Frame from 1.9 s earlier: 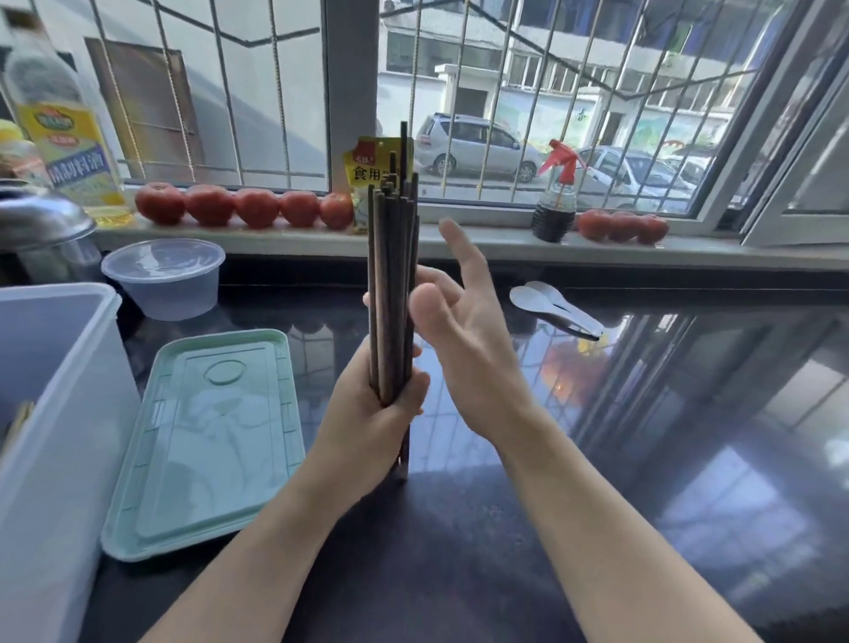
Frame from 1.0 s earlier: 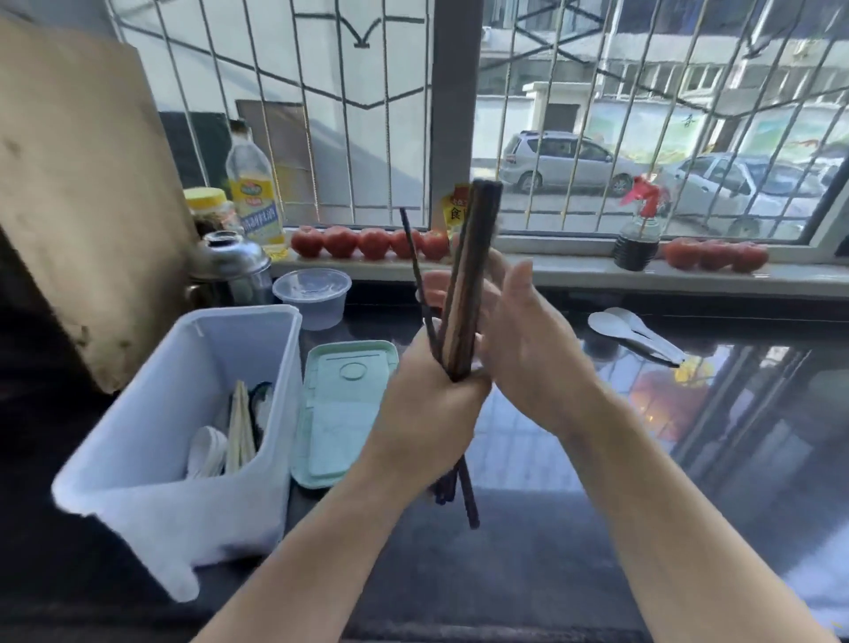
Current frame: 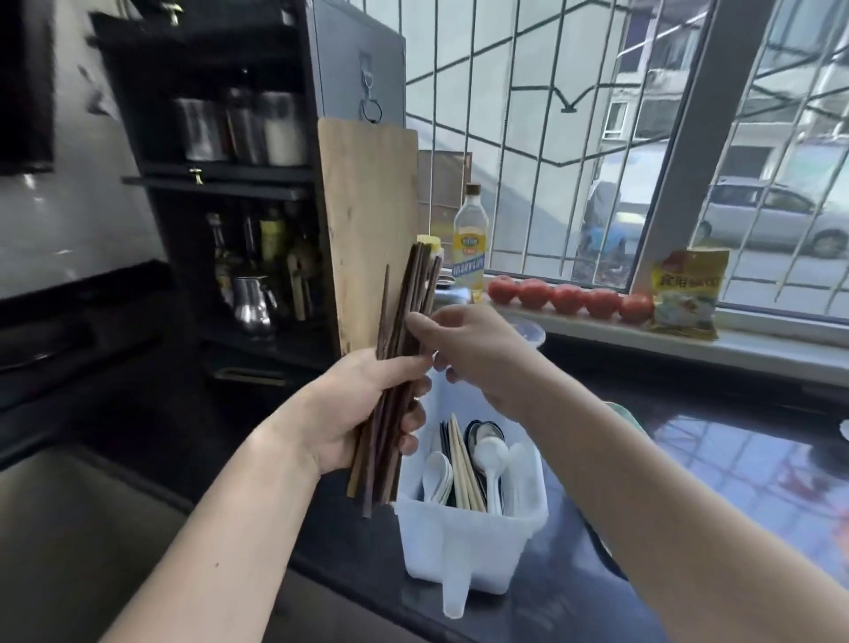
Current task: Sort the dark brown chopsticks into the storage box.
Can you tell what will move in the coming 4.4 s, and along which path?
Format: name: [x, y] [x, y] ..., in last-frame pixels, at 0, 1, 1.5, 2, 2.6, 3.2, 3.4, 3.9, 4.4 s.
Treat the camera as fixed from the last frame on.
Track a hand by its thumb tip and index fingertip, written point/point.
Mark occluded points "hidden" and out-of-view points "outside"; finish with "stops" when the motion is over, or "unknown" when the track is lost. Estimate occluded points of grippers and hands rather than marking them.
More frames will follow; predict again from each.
bundle of dark brown chopsticks: [395, 375] [371, 383] [371, 380] [381, 386] [389, 386] [381, 393] [413, 379] [355, 389] [405, 390]
dark brown chopstick: hidden hidden [457, 357] [458, 403] hidden hidden hidden hidden hidden
dark brown chopstick: hidden hidden hidden hidden hidden hidden [441, 347] [459, 402] hidden
left hand: [436, 359]/[436, 377] [401, 378]/[393, 377] [398, 377]/[396, 372] [402, 378]/[393, 373] [419, 376]/[417, 369] [406, 376]/[402, 386] [437, 361]/[443, 358] [378, 378]/[374, 369] [440, 371]/[442, 367]
right hand: [405, 314]/[411, 348] [453, 384]/[468, 395] [480, 316]/[481, 347] [487, 434]/[480, 451] [486, 290]/[483, 309] [463, 363]/[480, 385] [445, 321]/[445, 348] [482, 406]/[479, 415] [433, 349]/[429, 374]

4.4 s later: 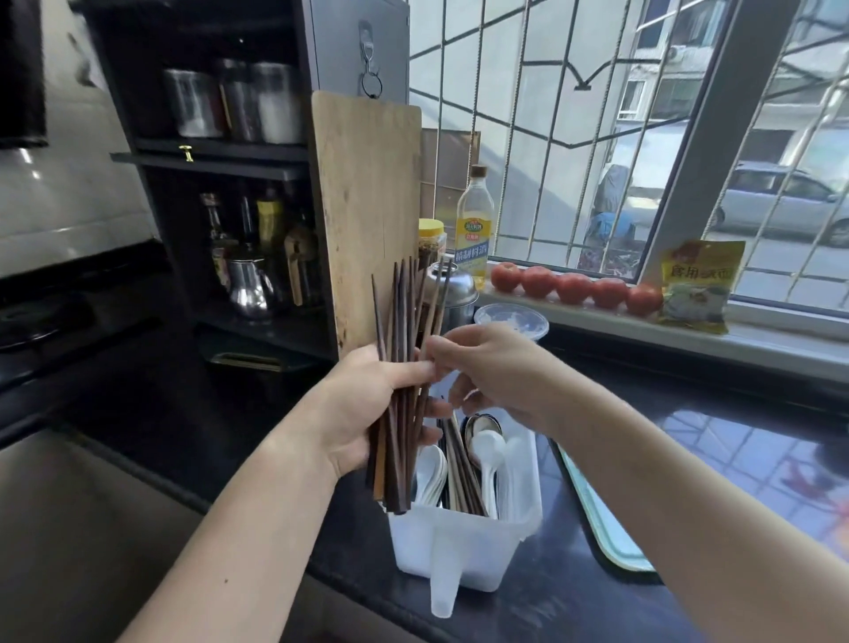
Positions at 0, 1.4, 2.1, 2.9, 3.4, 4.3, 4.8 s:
bundle of dark brown chopsticks: [398, 384] [340, 379] [340, 395] [396, 380] [345, 391] [357, 394] [383, 402]
left hand: [435, 366]/[438, 362] [373, 365]/[365, 362] [378, 381]/[369, 376] [436, 353]/[438, 364] [378, 361]/[372, 371] [380, 363]/[382, 370] [412, 366]/[420, 370]
right hand: [429, 342]/[424, 368] [494, 287]/[497, 316] [464, 444]/[465, 450] [418, 331]/[420, 354] [473, 400]/[473, 406] [484, 371]/[497, 381] [453, 329]/[463, 353]

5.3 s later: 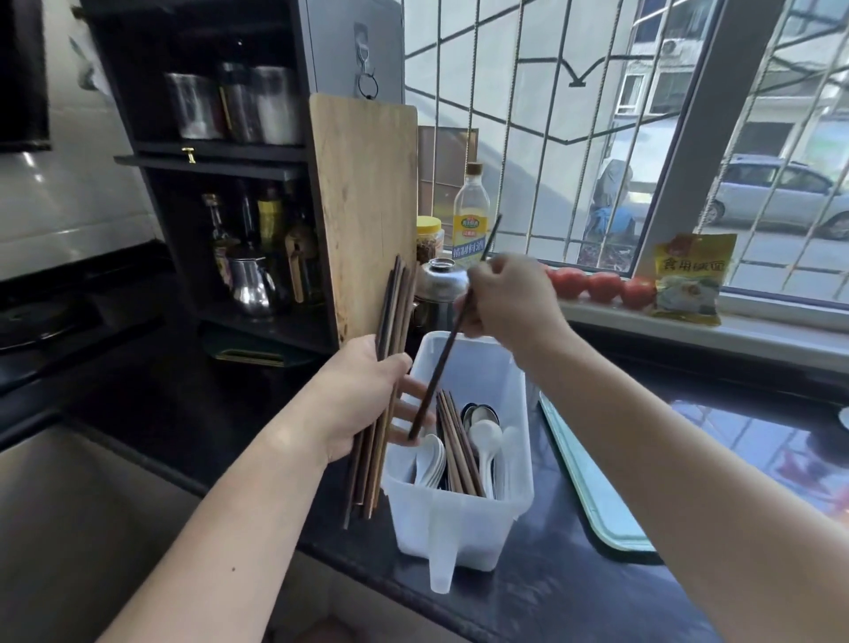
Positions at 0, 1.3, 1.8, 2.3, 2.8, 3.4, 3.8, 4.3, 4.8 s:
bundle of dark brown chopsticks: [381, 387] [363, 389] [407, 383] [370, 393] [410, 393] [373, 409] [410, 400] [340, 411] [366, 405]
light brown chopstick: hidden hidden [429, 376] [463, 427] hidden hidden hidden hidden hidden
light brown chopstick: hidden hidden hidden hidden hidden hidden [431, 400] [474, 363] hidden
left hand: [405, 356]/[411, 361] [383, 348]/[394, 356] [445, 342]/[454, 345] [389, 351]/[398, 356] [443, 352]/[461, 355] [388, 370]/[402, 367] [450, 356]/[465, 357] [360, 361]/[368, 371] [389, 359]/[403, 358]
right hand: [476, 268]/[466, 291] [460, 400]/[470, 418] [431, 311]/[428, 334] [475, 400]/[474, 400] [424, 330]/[425, 358] [462, 403]/[471, 410] [431, 339]/[430, 369] [466, 309]/[471, 334] [462, 318]/[464, 347]

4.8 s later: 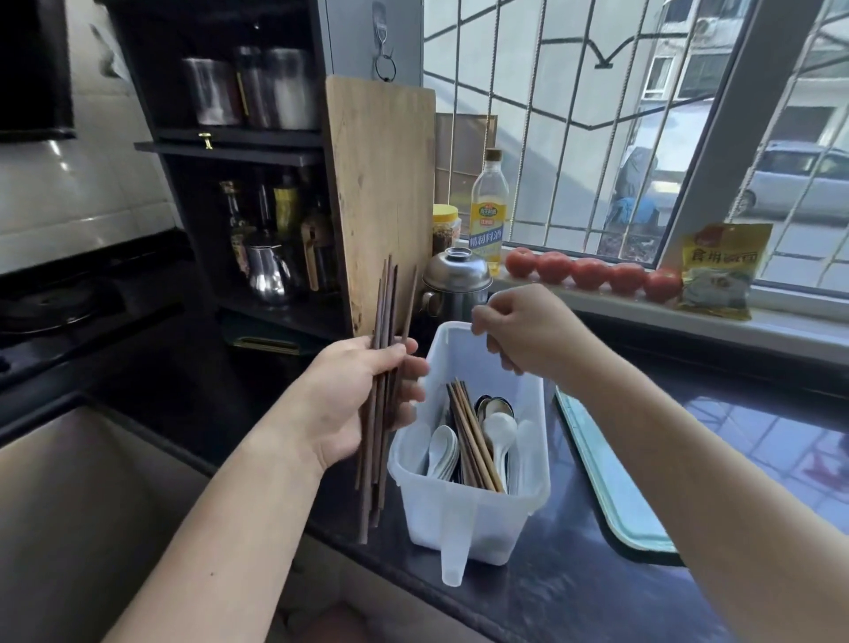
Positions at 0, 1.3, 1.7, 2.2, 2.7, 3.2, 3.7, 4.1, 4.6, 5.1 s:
bundle of dark brown chopsticks: [379, 395] [398, 307] [427, 334] [383, 351] [376, 345] [382, 352] [361, 349] [380, 356] [392, 354] [381, 361]
left hand: [403, 349]/[418, 348] [428, 301]/[442, 298] [450, 355]/[475, 358] [400, 364]/[418, 368] [389, 364]/[407, 369] [399, 365]/[415, 367] [376, 362]/[395, 371] [394, 366]/[407, 368] [407, 365]/[431, 381] [392, 350]/[423, 375]
right hand: [479, 308]/[480, 338] [515, 285]/[471, 300] [479, 295]/[471, 322] [481, 387]/[495, 406] [522, 270]/[518, 292] [469, 358]/[486, 377] [509, 290]/[507, 321] [488, 402]/[497, 429] [551, 241]/[539, 259] [459, 351]/[480, 375]

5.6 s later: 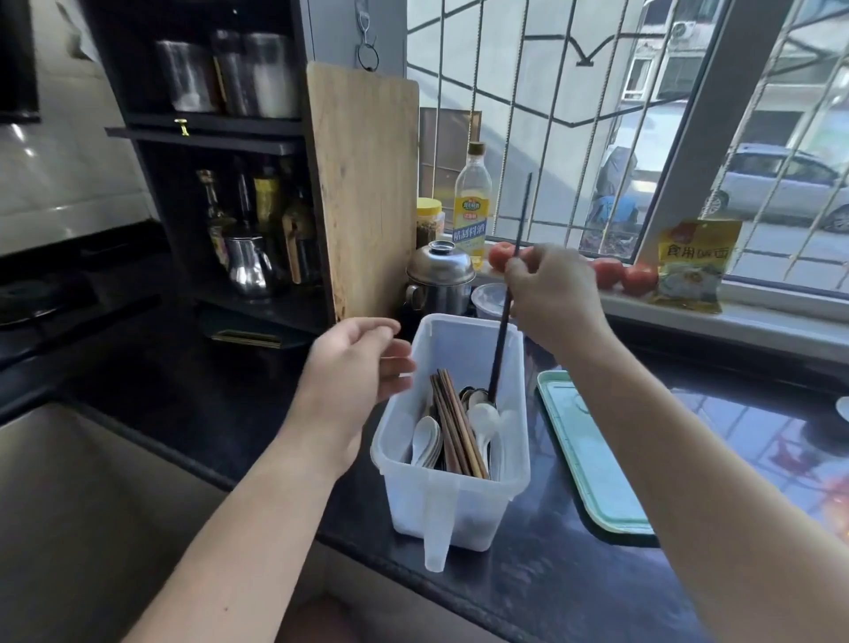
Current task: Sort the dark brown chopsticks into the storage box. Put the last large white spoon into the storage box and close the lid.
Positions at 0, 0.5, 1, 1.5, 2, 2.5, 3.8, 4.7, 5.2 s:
mint green lid: [597, 457] [597, 457] [597, 457] [772, 491] outside [807, 487] [686, 453] stops
large white spoon: hidden hidden outside outside outside outside [473, 279] [519, 385] [519, 385]
large white spoon: hidden hidden outside outside outside outside [409, 293] [495, 313] [511, 358]
left hand: [381, 331]/[400, 329] [377, 359]/[394, 354] [406, 405]/[440, 366] [480, 362]/[488, 323] [704, 487]/[679, 462] [700, 481]/[683, 449] [398, 314]/[425, 324] [477, 319]/[508, 336] [424, 365]/[442, 354]
right hand: [514, 259]/[510, 283] [477, 339]/[479, 353] [651, 442]/[643, 430] [662, 474]/[658, 470] [796, 493]/[790, 514] outside [491, 326]/[481, 340] [509, 261]/[509, 247] [522, 310]/[508, 313]

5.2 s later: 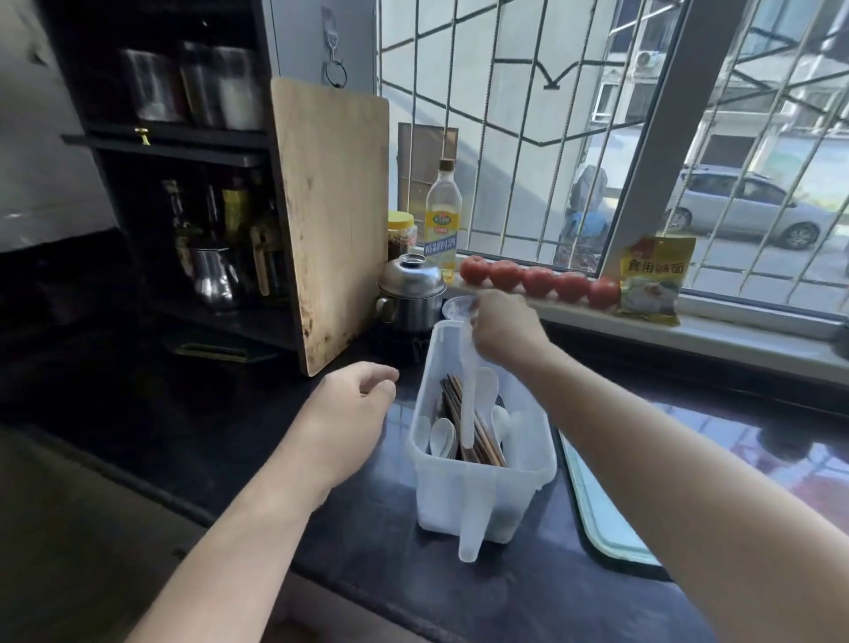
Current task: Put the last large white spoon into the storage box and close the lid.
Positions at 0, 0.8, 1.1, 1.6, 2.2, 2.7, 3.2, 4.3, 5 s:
translucent plastic storage box: [480, 435] [480, 435] [480, 435] [480, 435] [480, 435] [480, 435] [645, 538] outside outside
mint green lid: [621, 497] [621, 497] [632, 472] [660, 243] [485, 380] [488, 391] [680, 447] outside outside
large white spoon: [468, 371] [502, 411] [502, 411] [502, 411] hidden hidden hidden hidden hidden
left hand: [385, 379]/[404, 368] [470, 393]/[484, 381] [473, 400]/[484, 389] [540, 317]/[533, 307] [460, 309]/[465, 304] [462, 375]/[447, 340] [602, 407]/[622, 393] outside outside
right hand: [486, 323]/[473, 326] [685, 480]/[683, 475] [685, 482]/[678, 487] [697, 253]/[699, 234] [536, 366]/[514, 341] [542, 367]/[526, 368] [705, 415]/[701, 428] outside outside

